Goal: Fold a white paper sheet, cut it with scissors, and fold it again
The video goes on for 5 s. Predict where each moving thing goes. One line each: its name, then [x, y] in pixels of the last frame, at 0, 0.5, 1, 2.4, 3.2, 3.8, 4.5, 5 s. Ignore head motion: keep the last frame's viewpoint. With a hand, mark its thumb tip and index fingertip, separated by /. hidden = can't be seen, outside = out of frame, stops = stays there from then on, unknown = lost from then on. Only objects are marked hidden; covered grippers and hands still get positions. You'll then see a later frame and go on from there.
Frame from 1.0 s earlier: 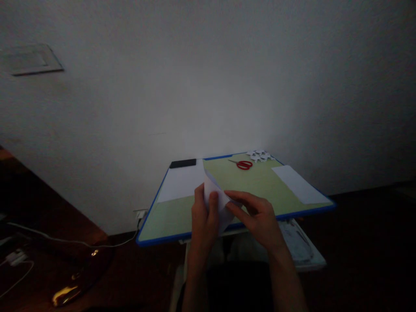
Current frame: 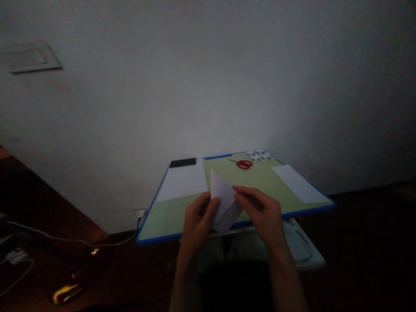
folded white paper: [223, 201] [217, 203] [217, 204] [218, 216] [217, 214] [216, 218] [210, 224] [226, 217]
left hand: [219, 198]/[222, 197] [219, 195]/[213, 191] [219, 195]/[212, 192] [193, 192]/[202, 192] [193, 193]/[201, 191] [186, 193]/[196, 193] [169, 203]/[182, 203] [182, 197]/[197, 195]
right hand: [236, 195]/[232, 190] [228, 203]/[224, 195] [228, 204]/[224, 197] [229, 208]/[222, 204] [229, 207]/[222, 203] [228, 210]/[220, 206] [225, 214]/[218, 215] [242, 209]/[238, 207]

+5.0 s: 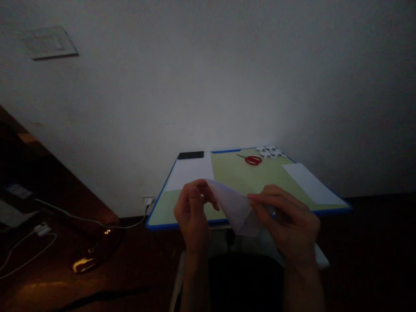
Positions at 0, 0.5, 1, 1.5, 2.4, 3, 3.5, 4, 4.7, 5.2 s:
folded white paper: [236, 209] [230, 213] [227, 219] [227, 212] [225, 211] [232, 209] [230, 208] [227, 210] [222, 219] [223, 216]
left hand: [192, 186]/[207, 185] [204, 186]/[212, 192] [189, 186]/[196, 186] [204, 185]/[211, 206] [200, 184]/[205, 194] [214, 189]/[218, 191] [209, 187]/[212, 194] [205, 185]/[211, 197] [197, 190]/[200, 197] [195, 187]/[202, 195]
right hand: [252, 202]/[249, 200] [245, 207]/[241, 204] [240, 208]/[235, 206] [240, 201]/[236, 199] [237, 201]/[232, 201] [243, 192]/[243, 198] [265, 189]/[261, 179] [235, 204]/[230, 198] [230, 210]/[223, 203] [232, 207]/[225, 199]

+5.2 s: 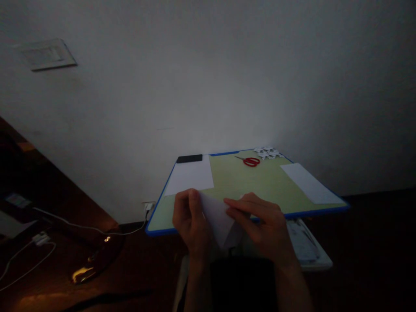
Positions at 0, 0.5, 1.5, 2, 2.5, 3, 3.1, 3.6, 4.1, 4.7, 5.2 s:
folded white paper: [220, 219] [225, 206] [230, 194] [241, 190] [242, 191] [242, 190] [242, 190] [225, 198] [224, 198] [221, 206] [219, 215]
left hand: [192, 192]/[199, 199] [211, 188]/[213, 196] [223, 191]/[224, 200] [231, 206]/[227, 220] [229, 205]/[224, 220] [228, 202]/[221, 217] [227, 200]/[221, 215] [211, 186]/[212, 205] [210, 184]/[211, 201] [204, 184]/[207, 196] [196, 186]/[201, 198]
right hand: [229, 210]/[221, 203] [233, 201]/[228, 193] [243, 193]/[242, 183] [255, 187]/[256, 177] [258, 186]/[256, 178] [259, 186]/[258, 178] [257, 187]/[255, 180] [239, 196]/[233, 189] [236, 196]/[228, 189] [232, 201]/[226, 196] [230, 208]/[222, 203]

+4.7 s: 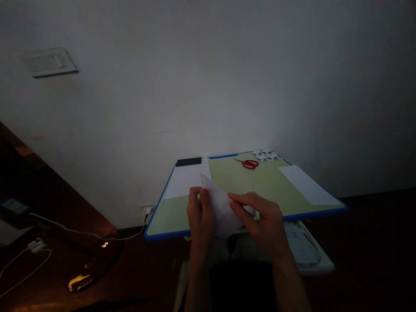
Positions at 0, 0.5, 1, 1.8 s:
folded white paper: [222, 209] [219, 218] [220, 219] [218, 223]
left hand: [205, 188]/[207, 199] [196, 190]/[202, 201] [199, 187]/[203, 199] [189, 195]/[191, 199]
right hand: [233, 204]/[226, 199] [230, 211]/[222, 206] [231, 209]/[224, 205] [228, 213]/[220, 209]

